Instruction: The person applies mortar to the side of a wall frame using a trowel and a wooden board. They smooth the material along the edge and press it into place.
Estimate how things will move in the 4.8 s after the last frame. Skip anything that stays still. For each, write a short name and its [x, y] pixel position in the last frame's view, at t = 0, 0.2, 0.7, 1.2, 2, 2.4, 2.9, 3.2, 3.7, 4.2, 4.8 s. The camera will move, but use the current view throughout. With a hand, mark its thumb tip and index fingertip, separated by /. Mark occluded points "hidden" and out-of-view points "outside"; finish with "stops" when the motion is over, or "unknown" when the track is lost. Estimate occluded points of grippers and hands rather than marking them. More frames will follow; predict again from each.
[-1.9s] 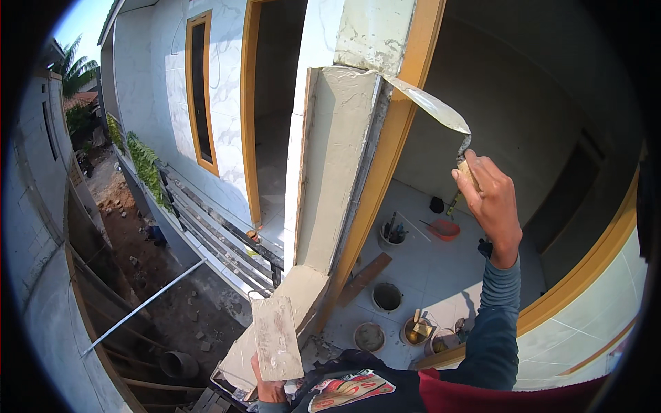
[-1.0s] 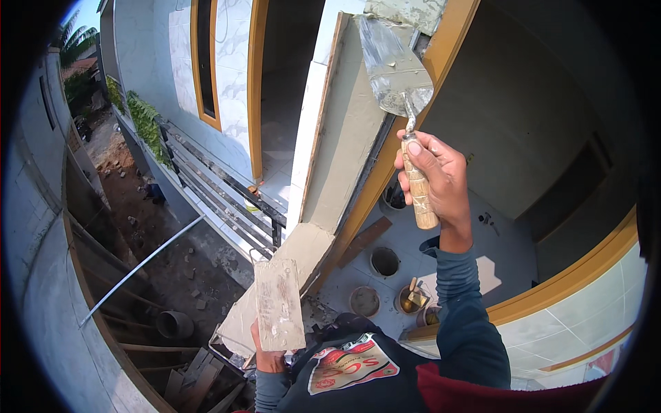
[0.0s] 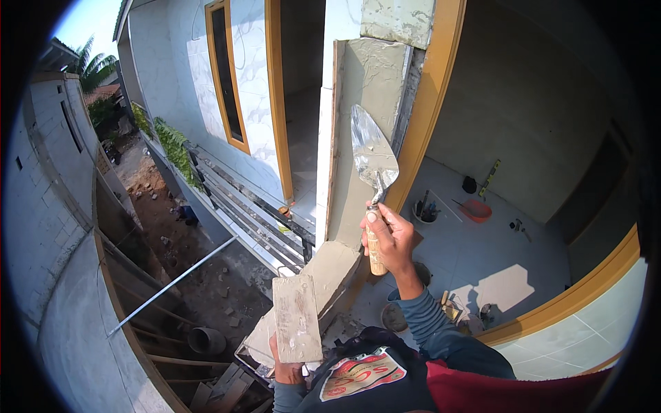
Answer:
metal trowel with wooden handle: [377, 166] [375, 121] [381, 117] [368, 141] [367, 106] [408, 126] [432, 135] [447, 121] [439, 166] [418, 104] [394, 194]
rectangular wooden plastering float: [296, 318] [299, 317] [294, 316] [291, 320] [296, 320] [295, 324] [301, 320] [314, 298] [331, 296] [332, 294] [325, 300]
left hand: [297, 328]/[295, 314] [301, 327]/[298, 314] [297, 329]/[294, 315] [296, 331]/[291, 317] [301, 333]/[295, 318] [300, 334]/[294, 319] [300, 329]/[298, 314] [296, 307]/[308, 291] [317, 299]/[327, 286] [316, 298]/[326, 286] [309, 304]/[320, 292]
right hand: [370, 213]/[367, 199] [363, 179]/[360, 167] [368, 173]/[362, 158] [352, 192]/[349, 177] [351, 156]/[346, 152] [385, 179]/[383, 162] [412, 189]/[410, 170] [455, 180]/[446, 164] [465, 213]/[460, 214] [449, 154]/[437, 154] [414, 228]/[407, 229]

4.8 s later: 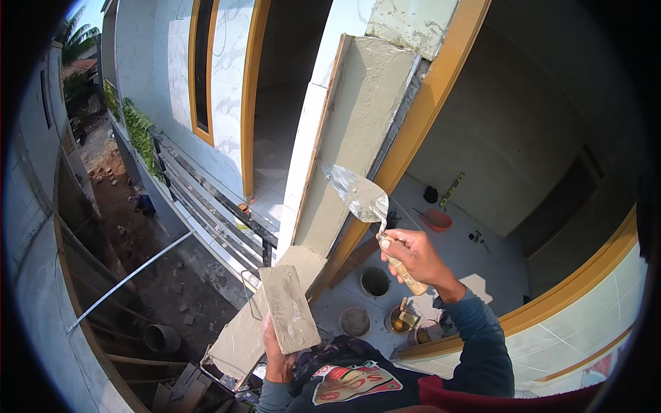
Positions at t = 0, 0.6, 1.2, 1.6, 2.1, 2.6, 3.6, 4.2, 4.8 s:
metal trowel with wooden handle: [369, 202] [423, 89] [347, 260] [340, 250] [326, 293] [359, 296] [327, 260] [338, 251] [331, 253]
rectangular wooden plastering float: [289, 309] [292, 313] [286, 316] [292, 311] [291, 305] [281, 286] [289, 319] stops
left hand: [272, 313]/[283, 301] [276, 316]/[287, 305] [271, 319]/[278, 306] [277, 315]/[285, 302] [274, 300]/[285, 287] [269, 295]/[277, 283] [271, 329]/[279, 315] stops
right hand: [388, 239]/[379, 239] [455, 139]/[435, 141] [356, 295]/[355, 286] [346, 285]/[347, 272] [351, 324]/[351, 308] [390, 317]/[387, 305] [341, 293]/[344, 282] [348, 288]/[352, 286] [342, 282]/[349, 283]

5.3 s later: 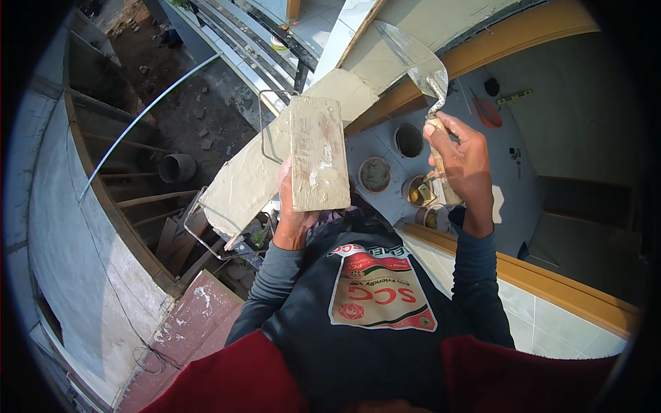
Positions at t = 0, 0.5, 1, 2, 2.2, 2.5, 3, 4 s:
metal trowel with wooden handle: [429, 74] [501, 97] [493, 102] [464, 102] [469, 104] [472, 106] [496, 114] [422, 106]
rectangular wooden plastering float: [319, 154] [364, 108] [376, 88] [375, 87] [376, 86] [377, 84] [410, 59] [347, 108]
left hand: [300, 160]/[312, 143] [356, 100]/[345, 89] [370, 86]/[351, 78] [372, 89]/[354, 79] [373, 87]/[355, 77] [373, 85]/[355, 74] [405, 56]/[380, 43] [350, 125]/[338, 115]
right hand: [429, 128]/[430, 118] [481, 160]/[481, 136] [483, 160]/[483, 140] [462, 163]/[461, 141] [465, 165]/[465, 143] [469, 166]/[469, 144] [483, 171]/[484, 150] [447, 154]/[450, 147]

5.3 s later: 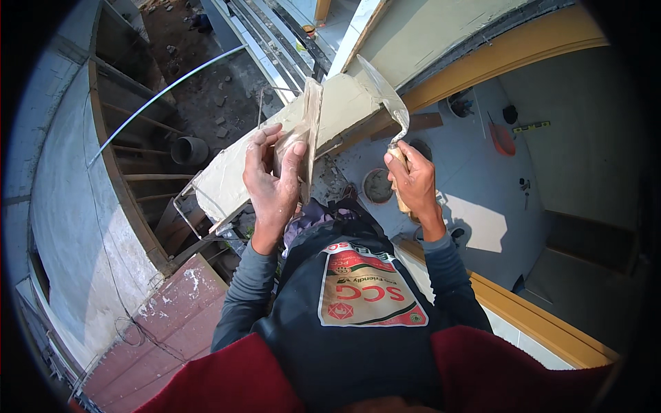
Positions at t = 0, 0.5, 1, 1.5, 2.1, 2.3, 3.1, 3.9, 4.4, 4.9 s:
metal trowel with wooden handle: [396, 106] [378, 165] [398, 109] [376, 173] [411, 153] [408, 134] [386, 106] [458, 92] [473, 107] [485, 116]
rectangular wooden plastering float: [311, 136] [309, 116] [316, 145] [305, 130] [331, 127] [333, 139] [327, 153] [382, 105] [381, 95] [384, 91]
left hand: [303, 145]/[280, 130] [297, 122]/[310, 108] [291, 151]/[312, 137] [286, 130]/[313, 119] [316, 131]/[331, 119] [314, 145]/[331, 132] [316, 151]/[320, 133] [378, 110]/[363, 90] [379, 100]/[361, 82] [384, 98]/[365, 79]
right hand: [388, 158]/[392, 145] [407, 210]/[409, 195] [404, 171]/[401, 157] [431, 193]/[408, 207] [432, 199]/[437, 184] [423, 182]/[428, 168] [388, 149]/[395, 144] [451, 158]/[452, 139] [464, 174]/[468, 155] [471, 181]/[476, 161]

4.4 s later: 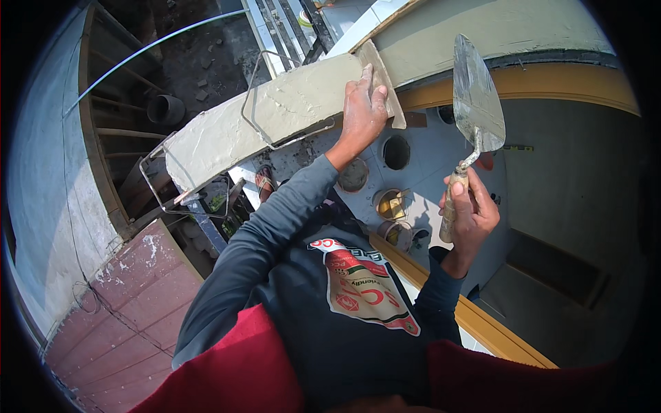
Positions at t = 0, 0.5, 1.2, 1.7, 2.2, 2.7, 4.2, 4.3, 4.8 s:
metal trowel with wooden handle: [480, 121] [489, 132] [504, 137] [476, 129] [426, 109] [428, 111] [432, 129] [440, 131] [493, 219]
rectangular wooden plastering float: [384, 85] [389, 82] [410, 85] [389, 83] [384, 85] [379, 88] [385, 85] [389, 81] [421, 88]
left hand: [381, 90]/[366, 67] [388, 89]/[371, 66] [414, 96]/[400, 62] [386, 90]/[373, 68] [377, 88]/[368, 71] [343, 45]/[360, 43] [365, 57]/[358, 43] [372, 54]/[360, 39] [394, 68]/[369, 54]
right hand: [457, 184]/[463, 165] [462, 192]/[470, 173] [468, 199]/[478, 177] [447, 195]/[458, 173] [392, 125]/[412, 119] [396, 117]/[407, 121] [401, 120]/[403, 123] [407, 118]/[409, 126] [434, 137]/[451, 156]

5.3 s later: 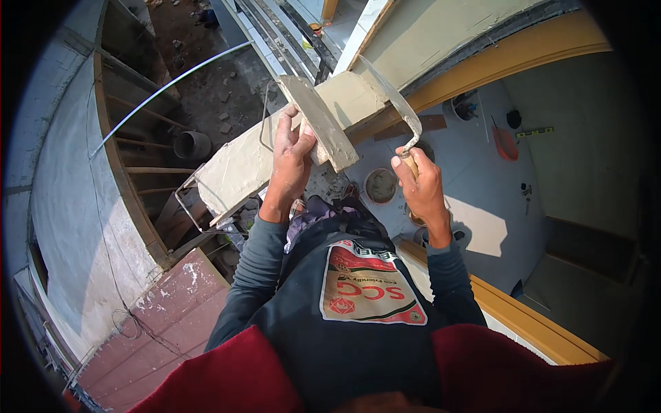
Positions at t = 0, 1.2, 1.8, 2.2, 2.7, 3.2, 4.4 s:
metal trowel with wooden handle: [406, 113] [413, 96] [427, 92] [407, 94] [421, 93] [406, 107] [394, 104]
rectangular wooden plastering float: [319, 122] [317, 140] [320, 144] [327, 144] stops
left hand: [313, 127]/[307, 104] [306, 151]/[306, 113] [308, 154]/[311, 118] [315, 154]/[319, 120] [315, 154]/[319, 122] [318, 147]/[322, 123] [316, 156]/[320, 124]
right hand: [397, 162]/[401, 155] [391, 138]/[384, 131] [405, 131]/[397, 126] [398, 131]/[388, 131] [410, 134]/[404, 133] [401, 149]/[401, 146] [384, 141]/[377, 139]

